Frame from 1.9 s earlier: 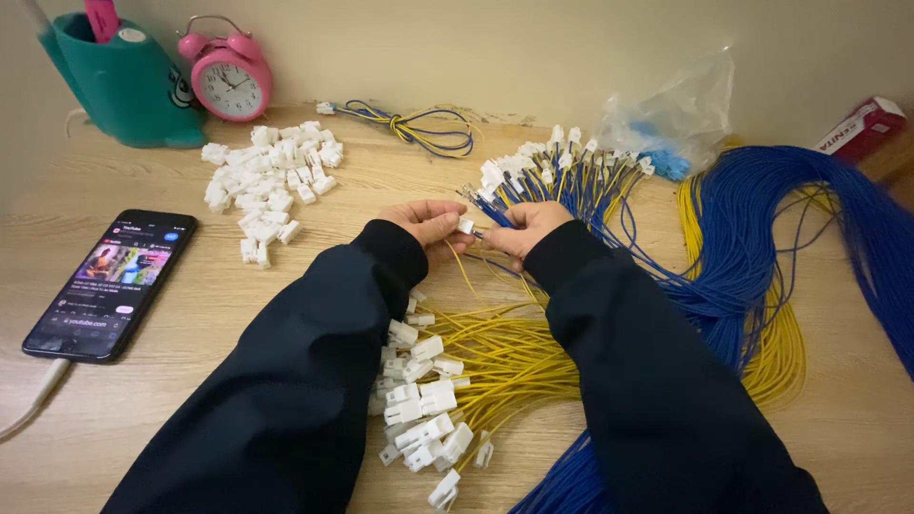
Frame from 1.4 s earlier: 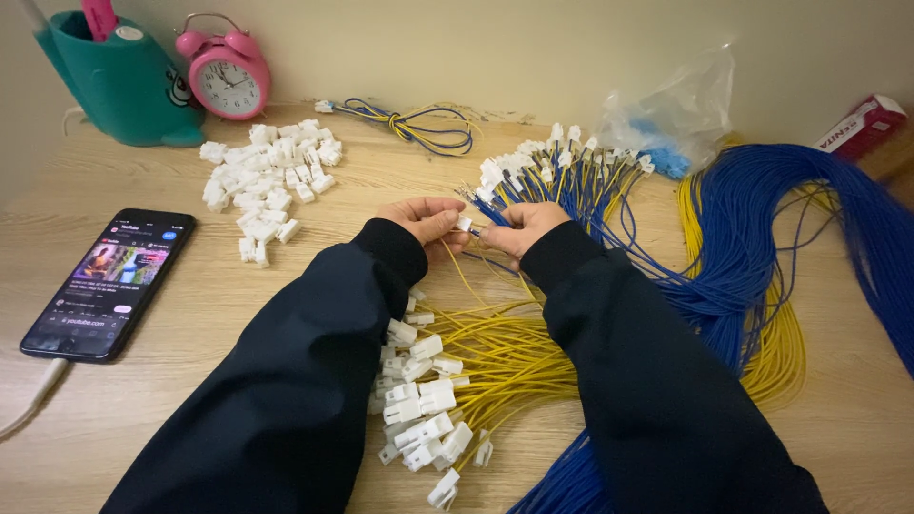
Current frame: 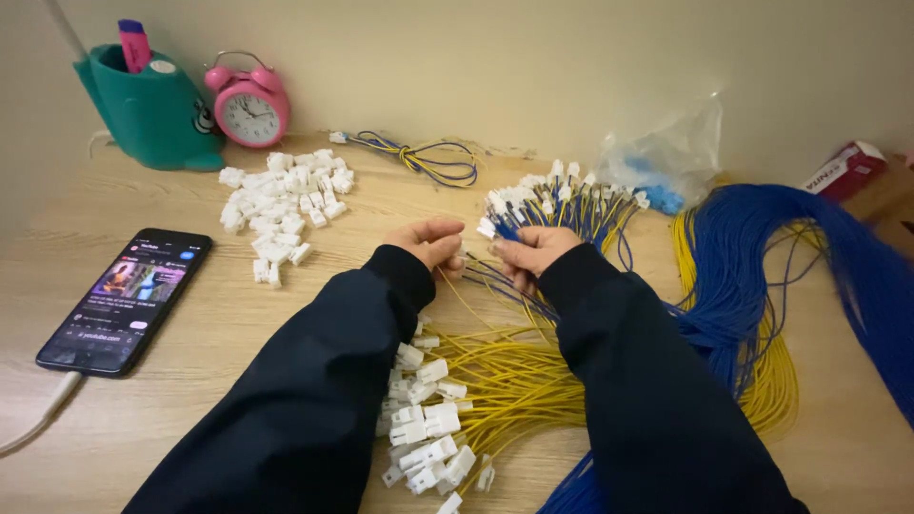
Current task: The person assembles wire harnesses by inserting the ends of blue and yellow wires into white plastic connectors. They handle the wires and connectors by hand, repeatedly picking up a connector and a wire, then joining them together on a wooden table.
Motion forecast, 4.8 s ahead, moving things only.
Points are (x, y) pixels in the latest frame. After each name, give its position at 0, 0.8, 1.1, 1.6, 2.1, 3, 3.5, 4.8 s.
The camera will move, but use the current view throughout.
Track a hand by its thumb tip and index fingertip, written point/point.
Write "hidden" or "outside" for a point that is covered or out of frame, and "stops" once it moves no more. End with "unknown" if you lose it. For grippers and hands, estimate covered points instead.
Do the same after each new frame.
left hand: (461, 241)/(459, 228) (466, 229)/(461, 225) (449, 244)/(454, 223) (456, 227)/(464, 226) (455, 227)/(455, 216) (451, 229)/(448, 209) (449, 238)/(441, 211) (452, 243)/(452, 211)
right hand: (492, 246)/(505, 261) (493, 242)/(502, 247) (486, 239)/(502, 254) (486, 249)/(492, 249) (489, 246)/(494, 245) (485, 252)/(493, 261) stops

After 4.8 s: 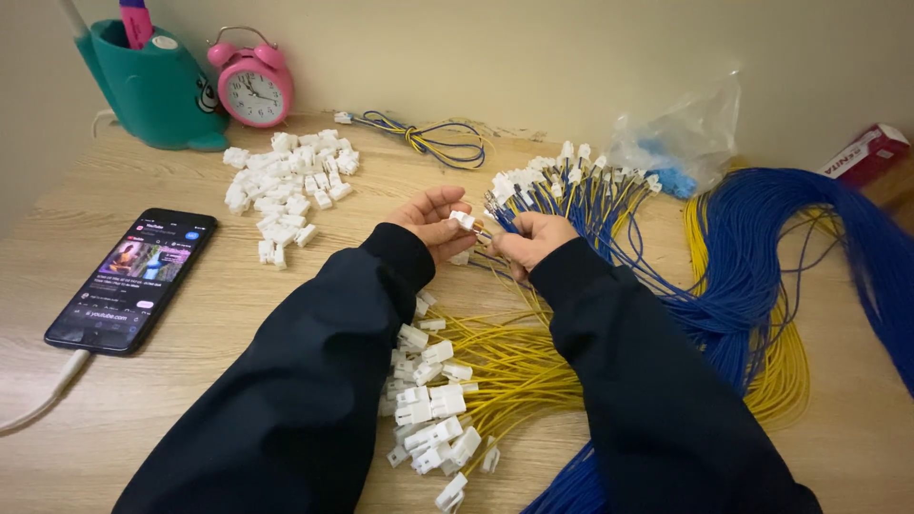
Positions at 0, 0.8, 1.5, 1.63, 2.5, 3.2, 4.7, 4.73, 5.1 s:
white connector on yellow wire: (461, 220) (473, 222) (493, 210) (479, 226) (490, 217) (481, 237) (484, 230) stops
left hand: (458, 226)/(459, 194) (465, 218)/(464, 202) (464, 229)/(463, 215) (467, 224)/(465, 205) (474, 216)/(471, 217) (455, 263)/(446, 235) (511, 268)/(489, 263) (513, 268)/(488, 259) (482, 263)/(482, 252)
right hand: (490, 244)/(498, 249) (494, 241)/(500, 246) (501, 222)/(517, 233) (488, 234)/(500, 246) (492, 232)/(502, 237) (485, 254)/(488, 247) (502, 243)/(504, 241) (500, 244)/(504, 243) (492, 243)/(496, 246)

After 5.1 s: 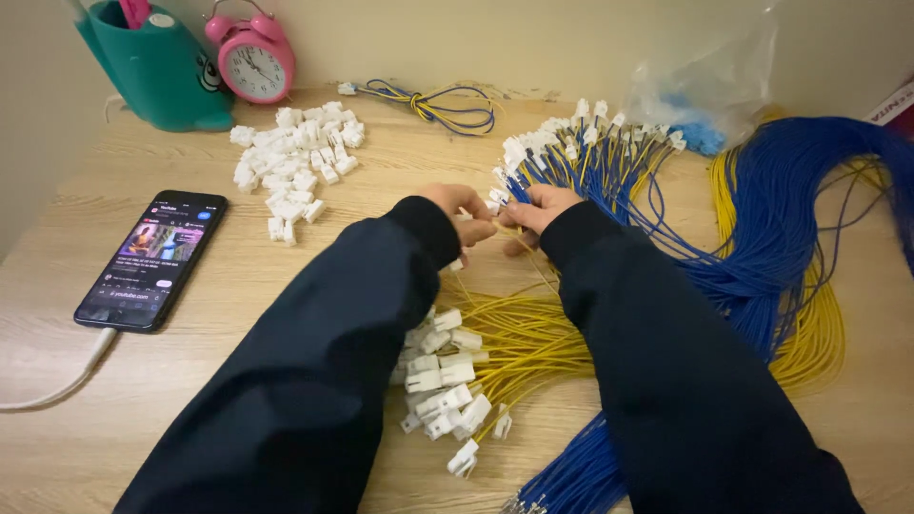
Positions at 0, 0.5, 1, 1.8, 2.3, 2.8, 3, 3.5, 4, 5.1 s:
white connector on yellow wire: hidden (456, 220) (466, 214) (469, 209) (471, 208) (474, 206) stops
left hand: (491, 232)/(490, 220) (466, 233)/(475, 210) (463, 198)/(472, 205) (462, 194)/(471, 196) (467, 194)/(471, 198) (470, 193)/(470, 195) stops
right hand: (501, 211)/(506, 215) (506, 205)/(510, 206) (497, 215)/(515, 228) (498, 220)/(517, 233) (497, 220)/(514, 231) (497, 216)/(513, 226) (492, 219)/(504, 223) stops

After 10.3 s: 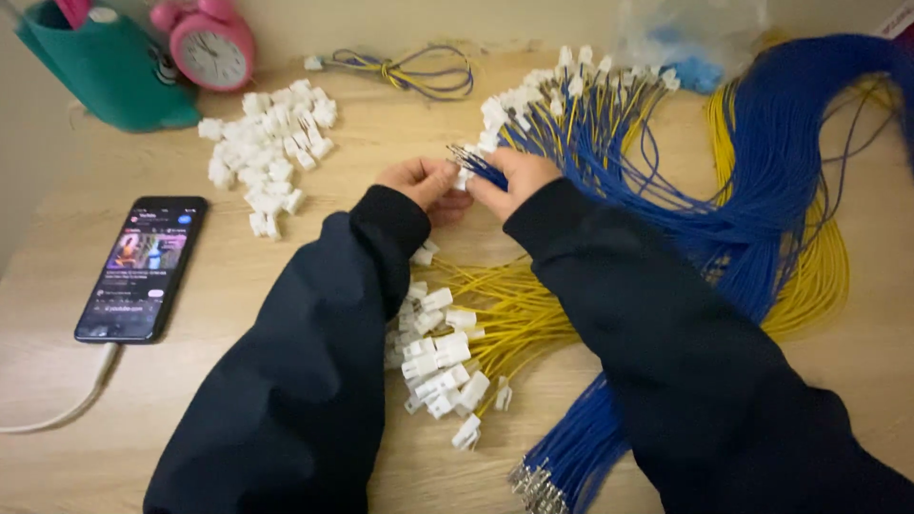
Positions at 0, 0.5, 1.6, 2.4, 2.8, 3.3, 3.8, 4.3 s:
bunch of blue wires: (487, 171) (494, 161) (495, 183) (500, 176) (494, 178) (500, 156) (510, 155) (510, 153)
white connector on yellow wire: hidden hidden (429, 224) (434, 203) (453, 170) (454, 173) (460, 176) (462, 177)
left hand: (457, 168)/(451, 176) (456, 169)/(448, 168) (441, 150)/(455, 172) (427, 144)/(450, 148) (462, 175)/(461, 158) (455, 178)/(459, 157) stops
right hand: (467, 179)/(480, 171) (474, 179)/(481, 185) (477, 223)/(488, 209) (477, 213)/(491, 203) (475, 213)/(488, 195) (486, 173)/(506, 185) (494, 178)/(505, 177) (491, 181)/(502, 177)

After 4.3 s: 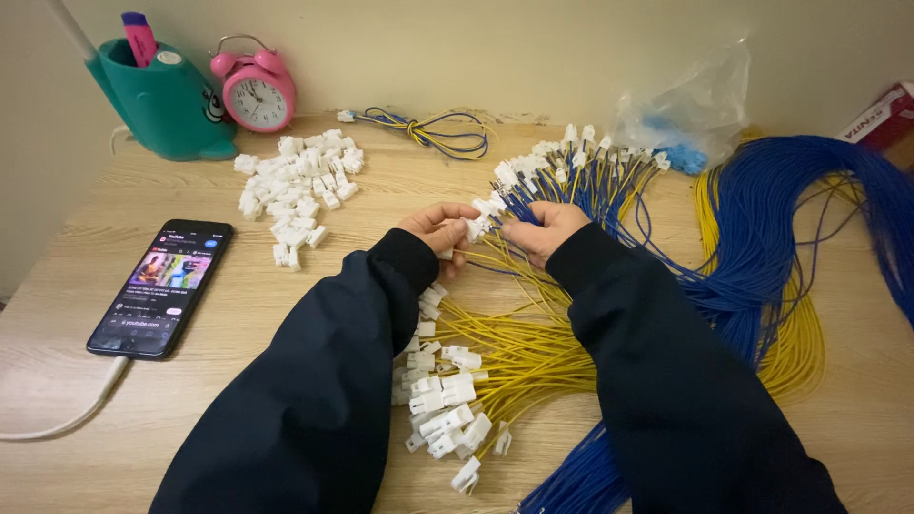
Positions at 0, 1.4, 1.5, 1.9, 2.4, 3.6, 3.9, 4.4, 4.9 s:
bunch of blue wires: (521, 211) (528, 216) (528, 216) (518, 218) (510, 220) (497, 222) (517, 212) (512, 214) (516, 220)
white connector on yellow wire: (476, 228) (476, 229) (476, 229) (477, 230) (477, 229) (477, 226) (493, 206) (481, 208) (482, 209)
right hand: (502, 235)/(512, 231) (514, 237)/(514, 230) (514, 239)/(514, 232) (504, 241)/(510, 235) (497, 240)/(507, 237) (487, 238)/(503, 256) (497, 228)/(504, 218) (498, 232)/(514, 239) (499, 236)/(508, 234)

